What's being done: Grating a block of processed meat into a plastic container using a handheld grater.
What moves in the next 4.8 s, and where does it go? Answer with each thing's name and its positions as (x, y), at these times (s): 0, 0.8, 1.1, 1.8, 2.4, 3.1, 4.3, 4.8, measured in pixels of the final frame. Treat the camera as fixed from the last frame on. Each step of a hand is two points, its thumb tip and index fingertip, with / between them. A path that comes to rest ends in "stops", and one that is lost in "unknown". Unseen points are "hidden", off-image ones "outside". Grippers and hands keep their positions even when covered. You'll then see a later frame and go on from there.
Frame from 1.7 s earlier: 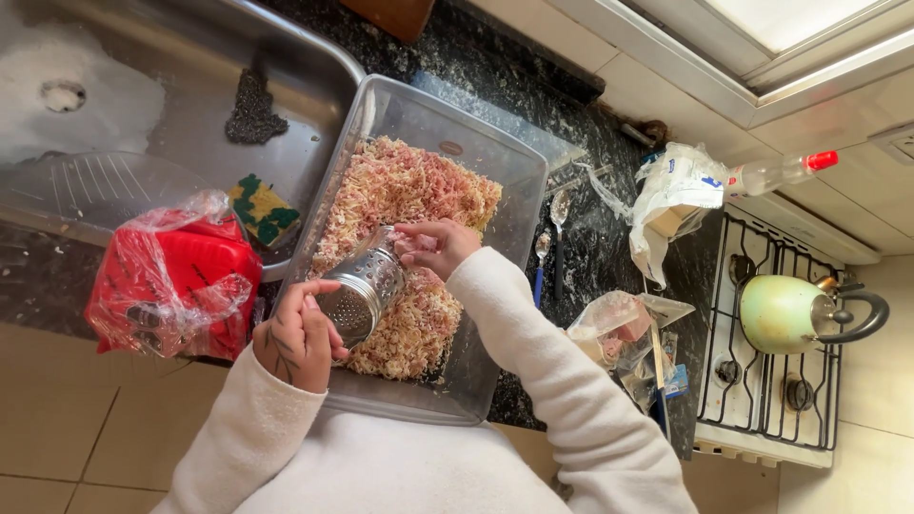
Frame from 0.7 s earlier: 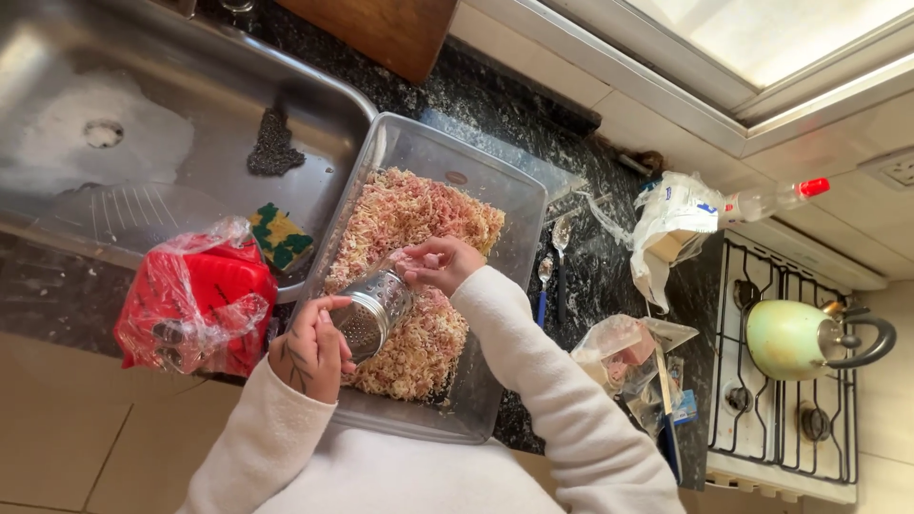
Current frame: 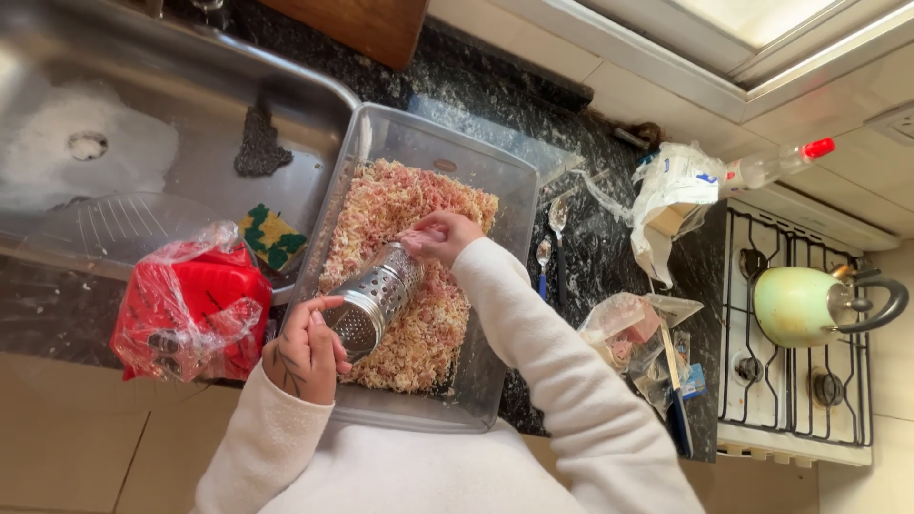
small chunk of pink processed meat: (417, 243) (421, 253) (416, 258) (409, 260) (422, 241) (422, 270) (423, 254) (417, 263)
right hand: (413, 247)/(416, 229) (412, 278)/(425, 232) (416, 276)/(411, 235) (417, 270)/(398, 260) (422, 252)/(422, 228) (430, 268)/(421, 259) (423, 260)/(417, 249) (418, 266)/(409, 255)

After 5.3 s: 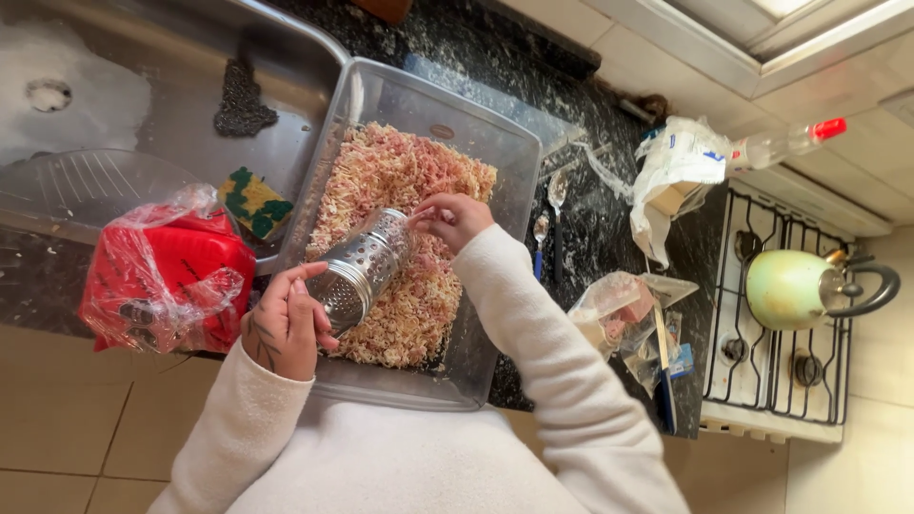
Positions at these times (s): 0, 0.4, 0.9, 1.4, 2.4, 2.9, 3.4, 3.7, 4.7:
small chunk of pink processed meat: (421, 223) (408, 238) (410, 233) (426, 217) (426, 217) (432, 212) (429, 211) (416, 221) (414, 234)
left hand: (298, 282)/(323, 271) (302, 283)/(326, 271) (302, 283)/(326, 273) (303, 286)/(327, 274) (321, 314)/(300, 259) (314, 340)/(322, 260) (329, 300)/(292, 252) (322, 303)/(347, 257) (330, 302)/(359, 261)
right hand: (415, 227)/(415, 217) (409, 242)/(398, 230) (410, 234)/(401, 223) (417, 222)/(417, 208) (423, 222)/(419, 208) (425, 215)/(422, 201) (436, 201)/(425, 198) (419, 220)/(409, 208) (414, 238)/(405, 227)

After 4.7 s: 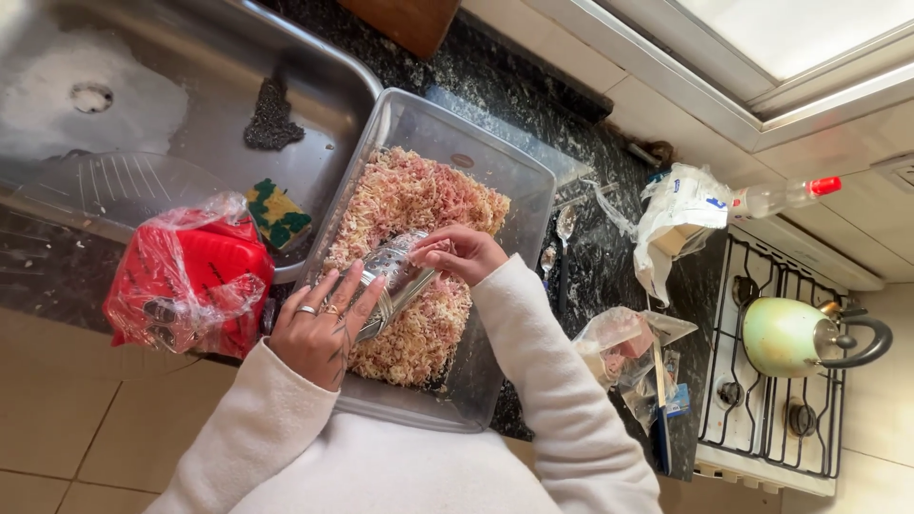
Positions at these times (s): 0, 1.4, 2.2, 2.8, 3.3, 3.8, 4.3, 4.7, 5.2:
cylindrical metal grater: (388, 278) (394, 292) (394, 305) (397, 316) (410, 315) (430, 329) (415, 322) stops
small chunk of pink processed meat: (428, 254) (468, 210) (482, 199) (483, 200) (470, 212) (481, 219) (475, 218) (473, 229) (471, 228)
left hand: (346, 315)/(378, 277) (334, 317)/(377, 287) (324, 320)/(351, 285) (327, 323)/(357, 295) (346, 328)/(365, 294) (376, 361)/(411, 335) (377, 360)/(403, 335) (391, 373)/(410, 333) (383, 348)/(403, 334)
right hand: (429, 258)/(421, 247) (495, 198)/(465, 198) (500, 190)/(476, 184) (513, 185)/(478, 186) (489, 202)/(465, 201) (466, 222)/(476, 214) (458, 222)/(480, 217) (458, 232)/(466, 219) (464, 229)/(459, 219)

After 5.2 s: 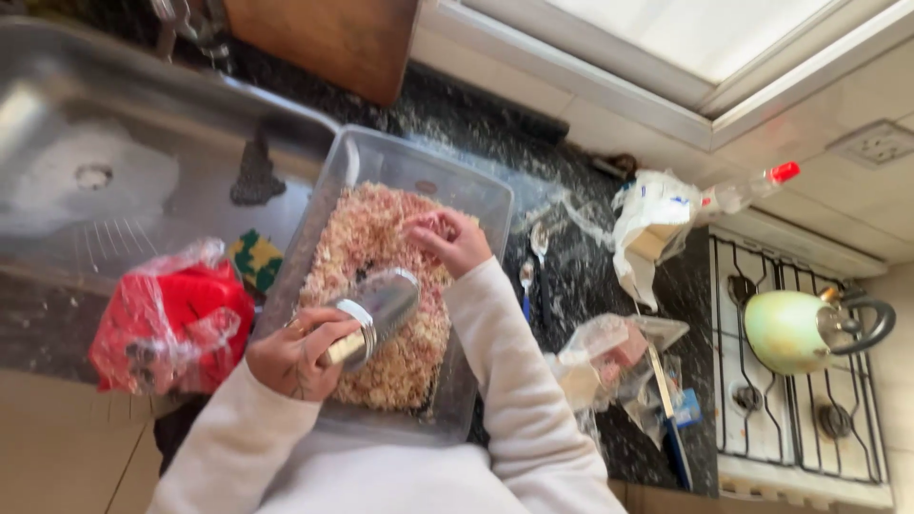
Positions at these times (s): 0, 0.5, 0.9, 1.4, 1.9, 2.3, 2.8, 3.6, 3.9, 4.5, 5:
cylindrical metal grater: (373, 314) (351, 297) (340, 303) (327, 298) (327, 303) (334, 300) (327, 304) (329, 308) stops
small chunk of pink processed meat: (426, 228) (417, 228) (406, 249) (354, 264) (358, 253) (370, 240) (365, 261) (364, 264) (368, 260) (375, 252) (366, 266)
left hand: (341, 344)/(356, 326) (349, 340)/(334, 331) (363, 363)/(343, 374) (353, 360)/(332, 373) stops
right hand: (417, 229)/(414, 222) (408, 229)/(410, 222) (399, 258)/(407, 241) (360, 279)/(343, 255) (366, 257)/(348, 242) (372, 246)/(358, 234) (397, 269)/(353, 257) (385, 278)/(358, 269) (399, 271)/(357, 265) (425, 271)/(363, 252) (380, 277)/(358, 263)

